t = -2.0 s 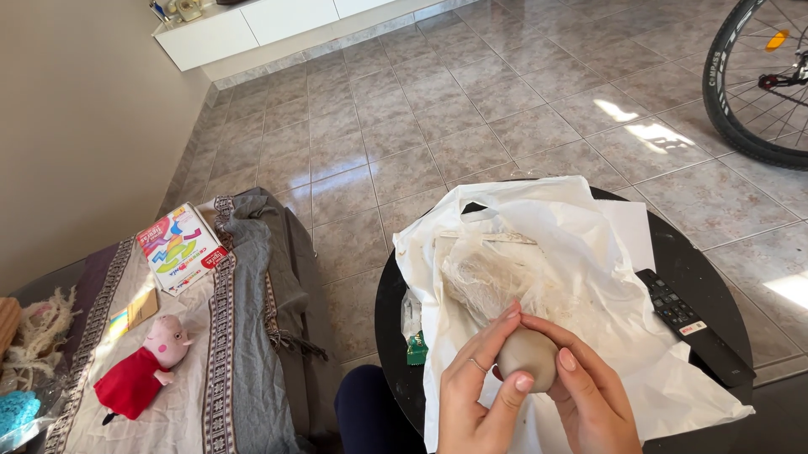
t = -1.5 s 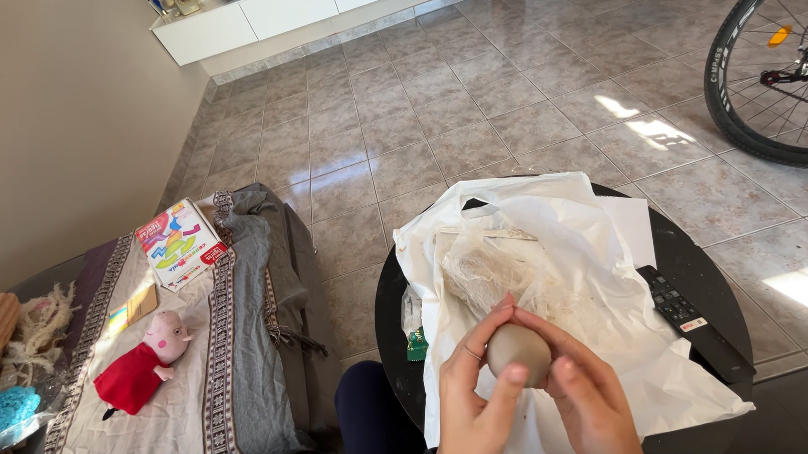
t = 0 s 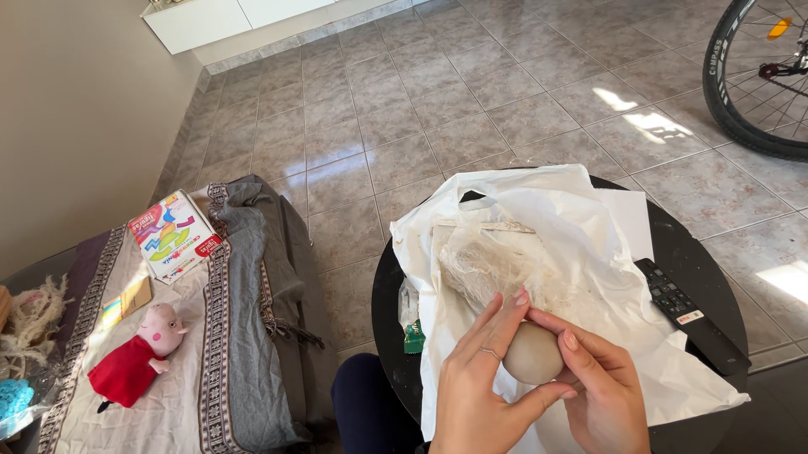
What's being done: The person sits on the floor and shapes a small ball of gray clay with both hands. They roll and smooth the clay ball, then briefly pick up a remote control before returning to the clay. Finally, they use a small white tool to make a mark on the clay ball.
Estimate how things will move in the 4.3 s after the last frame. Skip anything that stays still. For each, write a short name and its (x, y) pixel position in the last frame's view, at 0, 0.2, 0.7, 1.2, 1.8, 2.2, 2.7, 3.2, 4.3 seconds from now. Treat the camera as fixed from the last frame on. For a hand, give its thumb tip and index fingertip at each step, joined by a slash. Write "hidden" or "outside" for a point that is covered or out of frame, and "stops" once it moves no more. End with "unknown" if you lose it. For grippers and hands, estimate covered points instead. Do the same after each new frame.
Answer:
gray clay ball: (532, 354) (539, 352) (526, 357) (530, 344) (531, 368) (531, 361) (537, 356) (539, 346) (580, 431)
left hand: (574, 396)/(525, 298) (570, 387)/(532, 311) (563, 406)/(503, 315) (550, 378)/(509, 304) (555, 379)/(530, 330) (558, 403)/(525, 318) (556, 395)/(538, 323) (558, 389)/(529, 314) (499, 367)/(535, 330)
right hand: (571, 334)/(537, 314) (576, 327)/(552, 302) (568, 374)/(535, 318) (559, 358)/(546, 317) (566, 376)/(542, 325) (569, 360)/(542, 318) (577, 341)/(542, 310) (559, 346)/(532, 303) (655, 381)/(596, 423)

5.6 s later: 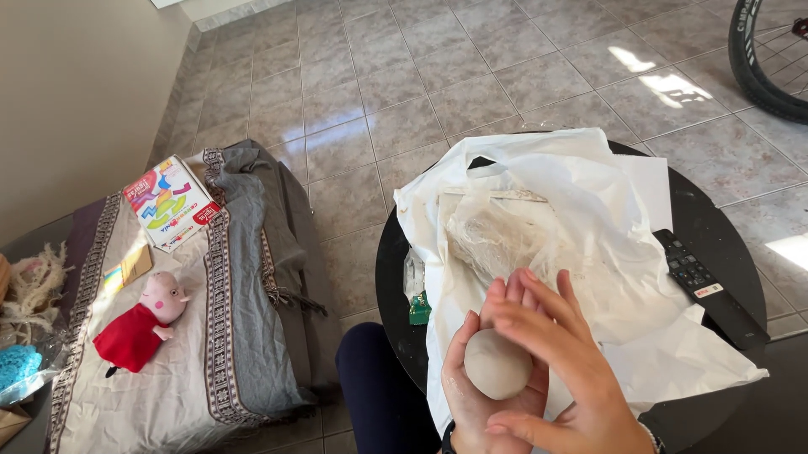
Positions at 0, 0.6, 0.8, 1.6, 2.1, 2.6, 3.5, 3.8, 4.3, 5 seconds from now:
gray clay ball: (497, 363) (510, 381) (498, 364) (503, 379) (504, 376) (498, 378) (499, 376) (499, 377) (499, 377) (485, 352)
left hand: (468, 318)/(503, 276) (482, 320)/(513, 298) (475, 320)/(501, 315) (477, 326)/(487, 341) (477, 326)/(489, 342) (473, 325)/(485, 341) (474, 323)/(488, 339) (472, 324)/(486, 339) (470, 324)/(485, 340) (453, 322)/(470, 310)
right hand: (489, 418)/(503, 322) (505, 427)/(496, 356) (626, 326)/(633, 269) (722, 304)/(689, 276) (728, 307)/(690, 279) (718, 306)/(685, 275) (705, 307)/(683, 275) (709, 305)/(682, 274) (707, 303)/(684, 275) (707, 310)/(687, 279)

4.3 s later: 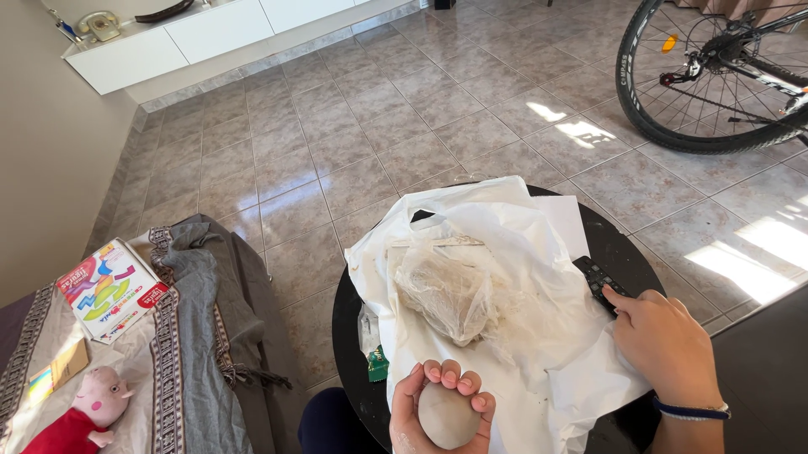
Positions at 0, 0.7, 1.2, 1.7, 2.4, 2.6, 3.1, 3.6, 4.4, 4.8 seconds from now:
gray clay ball: (449, 414) (434, 391) (471, 394) (489, 406) (515, 424) (514, 430) (487, 443) (530, 444) (507, 421) (495, 410)
left hand: (418, 365)/(432, 379) (401, 366)/(417, 351) (447, 372)/(441, 337) (459, 391)/(489, 328) (483, 382)/(517, 373) (493, 389)/(509, 405) (428, 388)/(470, 334) (451, 382)/(484, 332) (408, 431)/outside (486, 425)/(496, 420)
right hand: (625, 314)/(604, 291) (627, 320)/(607, 295) (524, 392)/(514, 369) (554, 406)/(527, 406) (544, 444)/(538, 424) (583, 433)/(583, 425) (461, 426)/(458, 415) (522, 411)/(508, 425) (557, 408)/(515, 390) (524, 358)/(473, 349)

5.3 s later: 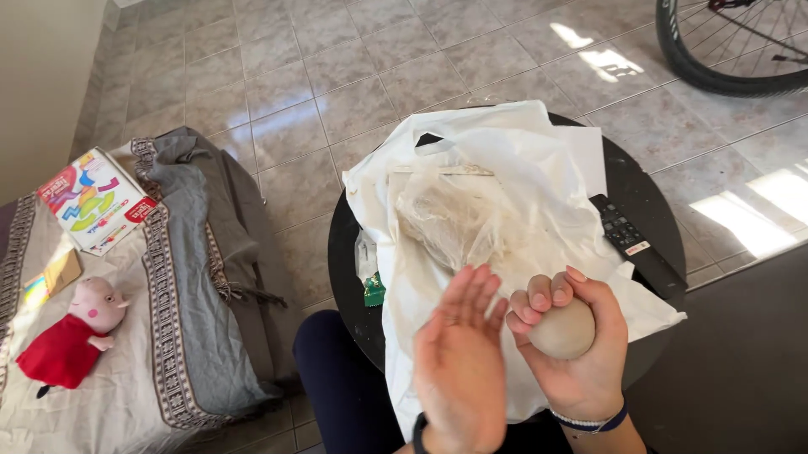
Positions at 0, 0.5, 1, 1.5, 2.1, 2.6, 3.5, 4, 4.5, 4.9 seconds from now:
gray clay ball: (562, 328) (498, 348) (482, 336) (494, 345) (473, 357) (473, 345) (459, 341) (458, 335) (572, 326) (552, 358)
left hand: (428, 319)/(469, 275) (466, 311)/(493, 287) (436, 313)/(455, 270) (480, 331)/(464, 289) (448, 341)/(421, 290) (454, 384)/(412, 300) (391, 404)/(405, 285) (379, 394)/(408, 277) (549, 355)/(528, 282) (463, 307)/(503, 273)
right hand: (573, 277)/(567, 306) (634, 349)/(592, 314) (475, 345)/(467, 295) (490, 343)/(469, 287) (493, 360)/(446, 286) (501, 332)/(452, 283) (480, 358)/(461, 290) (492, 346)/(452, 283) (632, 300)/(580, 294) (608, 334)/(550, 363)

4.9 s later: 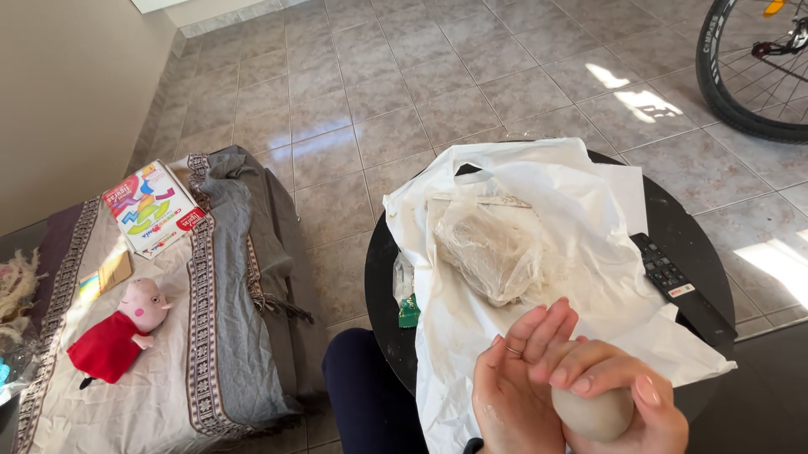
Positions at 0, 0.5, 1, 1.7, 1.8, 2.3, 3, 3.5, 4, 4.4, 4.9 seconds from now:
gray clay ball: (592, 405) (542, 392) (479, 334) (348, 293) (348, 296) (358, 302) (441, 326) (467, 350) (474, 353) stops
white plastic knife tool: (481, 199) (481, 199) (481, 199) (481, 199) (481, 199) (477, 196) (603, 246) (595, 340) (570, 352) (574, 354) (577, 351)
left hand: (499, 341)/(542, 311) (500, 334)/(528, 355) (426, 314)/(464, 303) (361, 291)/(333, 263) (363, 292)/(336, 266) (363, 298)/(343, 272) (470, 307)/(471, 287) (513, 340)/(502, 322) (512, 349)/(506, 344) (512, 353)/(506, 349) (512, 356)/(502, 355)
right hand: (654, 385)/(590, 410) (707, 428)/(623, 411) (648, 369)/(602, 362) (480, 185)/(476, 182) (482, 194)/(475, 190) (482, 202)/(478, 188) (609, 251)/(603, 239) (574, 345)/(575, 335) (553, 363)/(555, 344) (558, 364)/(559, 344) (566, 362)/(565, 342)

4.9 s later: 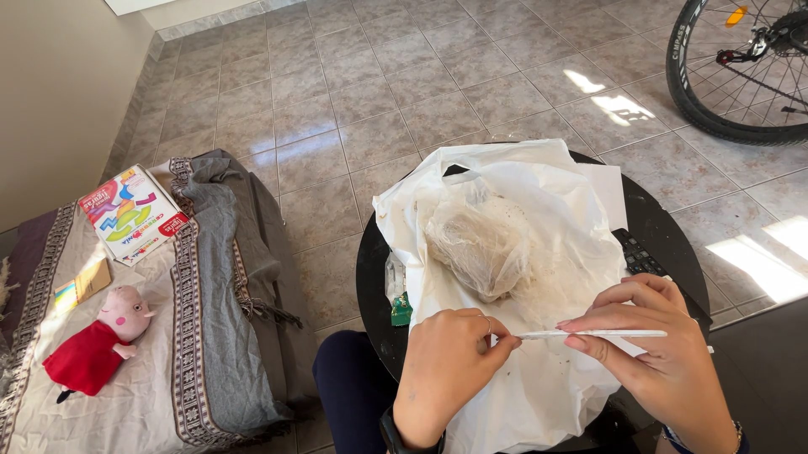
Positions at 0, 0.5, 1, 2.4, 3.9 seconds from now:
gray clay ball: (478, 343) (475, 343) (429, 330) (427, 326) (398, 336)
white plastic knife tool: (579, 333) (587, 334) (563, 327) (535, 360) (551, 319)
left hand: (517, 341)/(506, 341) (509, 341)/(502, 341) (466, 316)/(454, 315) (462, 307)/(448, 292) (361, 306)/(375, 288)
right hand: (570, 344)/(568, 325) (579, 342)/(580, 324) (552, 331)/(555, 318) (534, 371)/(526, 364) (539, 329)/(540, 321)

